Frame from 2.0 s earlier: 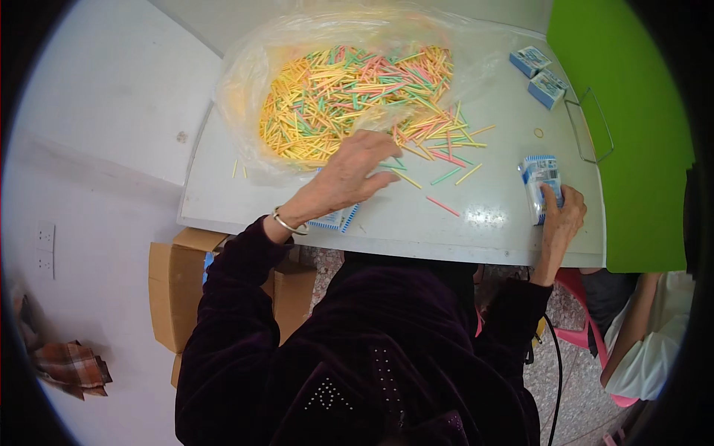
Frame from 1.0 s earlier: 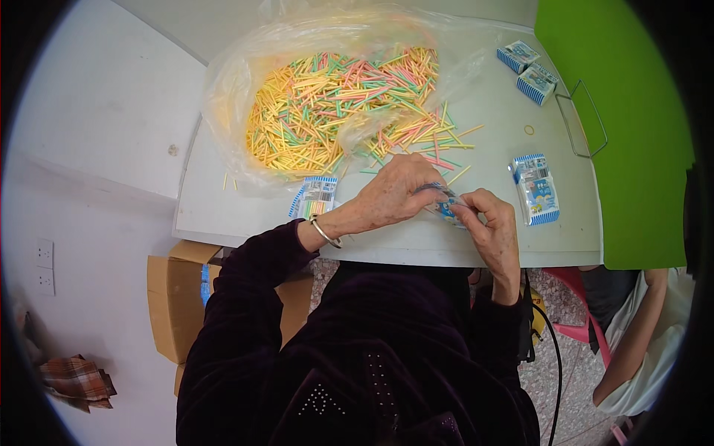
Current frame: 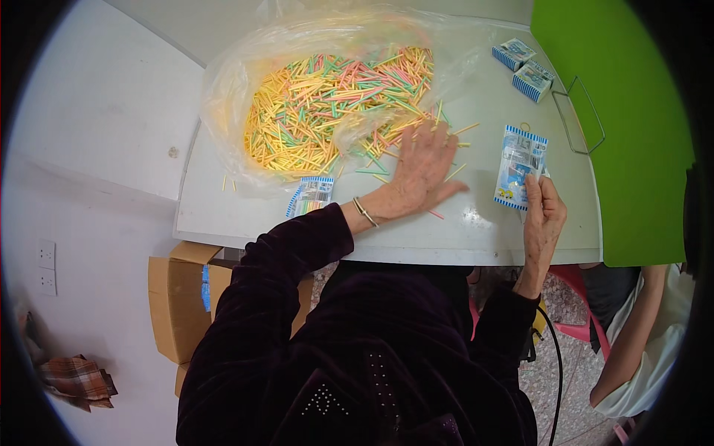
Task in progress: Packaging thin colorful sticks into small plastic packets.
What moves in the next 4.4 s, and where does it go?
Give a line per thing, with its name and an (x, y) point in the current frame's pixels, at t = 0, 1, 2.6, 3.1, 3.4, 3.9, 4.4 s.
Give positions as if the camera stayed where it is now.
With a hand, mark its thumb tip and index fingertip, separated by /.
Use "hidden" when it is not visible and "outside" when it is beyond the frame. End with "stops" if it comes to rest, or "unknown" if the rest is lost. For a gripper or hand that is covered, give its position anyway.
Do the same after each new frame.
blue and white plastic packet: (521, 167) (510, 168) (449, 123) (443, 140) (439, 150) (423, 172) (424, 181)
bunch of colorful sticks: hidden hidden (388, 103) (388, 104) (385, 102) (388, 104) (399, 119)
left hand: (461, 185)/(453, 140) (419, 126)/(416, 120) (399, 101)/(403, 101) (397, 105)/(396, 102) (396, 101)/(395, 104) (379, 72)/(406, 91) (396, 94)/(420, 113)
right hand: (532, 180)/(530, 198) (519, 176)/(522, 197) (462, 133)/(453, 126) (455, 147)/(446, 151) (450, 153)/(444, 161) (438, 170)/(430, 177) (436, 179)/(430, 190)

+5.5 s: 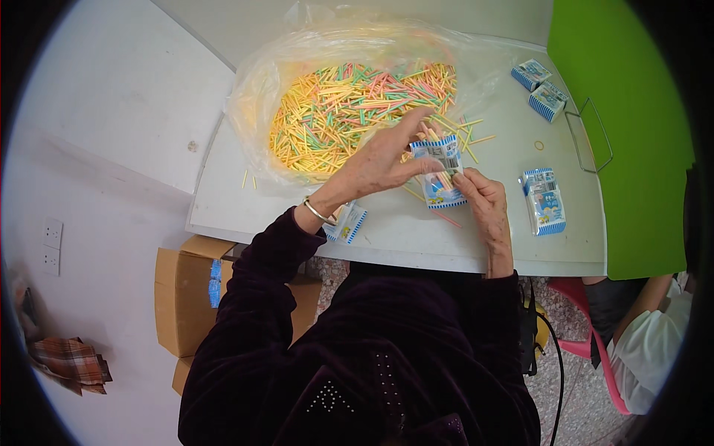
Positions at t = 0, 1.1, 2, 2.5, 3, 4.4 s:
blue and white plastic packet: (440, 173) (432, 184) (337, 196) stops
blue and white plastic packet: hidden (541, 200) (546, 191) (528, 171) (495, 186) (472, 212)
bunch of colorful sticks: (436, 158) (429, 193) (330, 215) stops
left hand: (441, 171)/(437, 125) (440, 174)/(447, 153) (379, 188)/(385, 164) (462, 170)/(463, 146) (485, 175)/(483, 164) (485, 141)/(483, 126)
right hand: (457, 177)/(447, 178) (434, 192)/(425, 192) (554, 195)/(566, 197) (543, 178)/(550, 175) (513, 189)/(514, 193) (483, 212)/(488, 212)

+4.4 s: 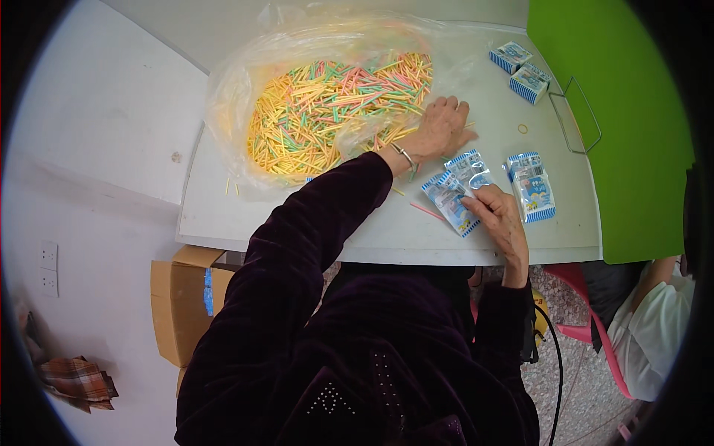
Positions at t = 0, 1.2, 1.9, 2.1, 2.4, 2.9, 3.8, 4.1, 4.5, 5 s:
blue and white plastic packet: (453, 203) (471, 188) (470, 190) (471, 190) (471, 190) (478, 176) (424, 120) (420, 114) (413, 153) (424, 170)
bunch of colorful sticks: hidden hidden hidden hidden hidden (396, 108) (392, 120) (389, 113) (364, 89) (401, 120)
left hand: (466, 129)/(462, 113) (406, 173)/(409, 164) (398, 141)/(395, 129) (397, 140)/(396, 125) (397, 136)/(398, 118) (396, 123)/(397, 108) (409, 121)/(407, 116) (399, 107)/(410, 105) (358, 67)/(383, 72) (400, 93)/(422, 110)
right hand: (467, 202)/(472, 202) (484, 186)/(478, 194) (483, 187)/(477, 196) (482, 187)/(477, 195) (481, 187)/(476, 192) (485, 175)/(480, 183) (435, 125)/(424, 115) (435, 122)/(427, 112) (434, 153)/(427, 155) (439, 169)/(432, 170)

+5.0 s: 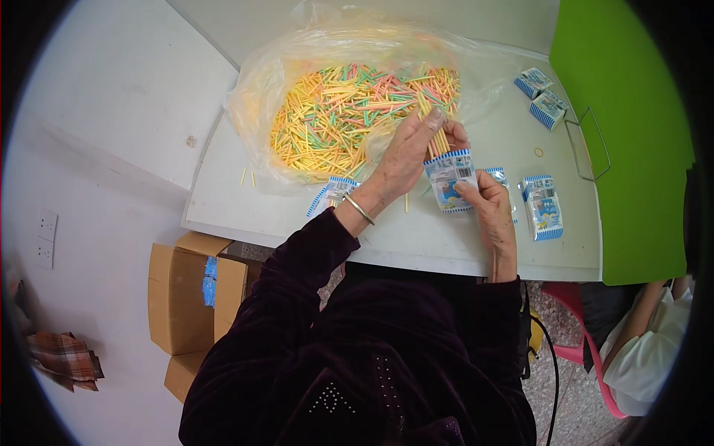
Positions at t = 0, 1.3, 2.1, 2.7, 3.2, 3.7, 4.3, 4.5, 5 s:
blue and white plastic packet: (452, 181) (462, 191) (474, 187) (510, 181) (502, 186) (485, 191) (466, 201) (464, 200) (461, 206)
bunch of colorful sticks: (434, 132) (461, 182) (474, 192) (510, 188) (503, 194) (485, 197) (466, 207) (465, 206) (462, 211)
few pink and green sticks: hidden hidden hidden hidden hidden (452, 133) (472, 165) (470, 167) (463, 192)
left hand: (437, 106)/(454, 125) (460, 200)/(465, 152) (479, 180)/(480, 157) (432, 179)/(439, 171) (442, 194)/(450, 189) (451, 144)/(461, 119) (470, 161)/(472, 154) (466, 158)/(466, 158) (464, 180)/(465, 172)
right hand: (461, 182)/(453, 182) (473, 190)/(460, 188) (467, 199)/(460, 194) (507, 193)/(498, 186) (505, 196)/(492, 193) (491, 199)/(477, 199) (471, 207)/(459, 208) (470, 207)/(458, 206) (462, 211)/(452, 211)

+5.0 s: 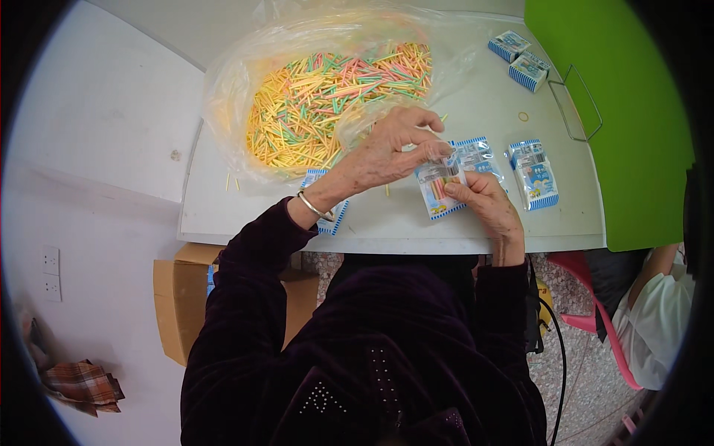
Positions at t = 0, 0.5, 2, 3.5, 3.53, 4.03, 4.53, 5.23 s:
blue and white plastic packet: (442, 182) (336, 175) (303, 182) stops
blue and white plastic packet: (479, 161) (479, 161) (433, 180) (474, 164) (474, 163) (471, 164) (457, 110) (456, 89)
bunch of colorful sticks: (444, 187) (338, 182) (308, 188) stops
bunch of colorful sticks: hidden hidden hidden hidden hidden hidden (373, 74) (404, 105)
left hand: (440, 155)/(441, 146) (350, 156)/(351, 154) (426, 164)/(421, 163) (399, 115)/(396, 108) (399, 115)/(396, 108) (397, 116)/(396, 107) (379, 71)/(395, 75) (416, 112)/(424, 114)
right hand: (445, 187)/(435, 189) (476, 169)/(486, 154) (441, 180)/(439, 184) (483, 167)/(479, 171) (483, 167)/(479, 170) (481, 166)/(478, 170) (454, 121)/(446, 117) (460, 96)/(448, 97)

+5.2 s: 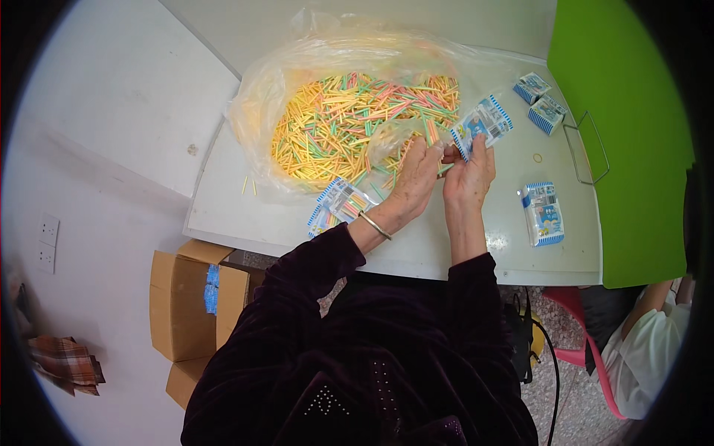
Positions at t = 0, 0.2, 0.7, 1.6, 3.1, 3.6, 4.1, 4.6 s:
blue and white plastic packet: (481, 127) (483, 121) (466, 106) (423, 130) (455, 155) (459, 150) (451, 188) (447, 199)
bunch of colorful sticks: (432, 136) (436, 141) (439, 152) (449, 184) (423, 148) (417, 152) (409, 128) (428, 140)
left hand: (442, 144)/(448, 147) (444, 152)/(449, 153) (446, 158)/(454, 156) (459, 166)/(465, 173) (426, 129)/(433, 125) (422, 143)/(433, 142) (412, 107)/(426, 124) (432, 119)/(444, 134)
right hand: (484, 134)/(473, 133) (487, 129)/(475, 136) (474, 113)/(464, 112) (435, 131)/(428, 132) (463, 162)/(456, 156) (467, 155)/(459, 151) (462, 188)/(454, 189) (450, 192)/(443, 194)

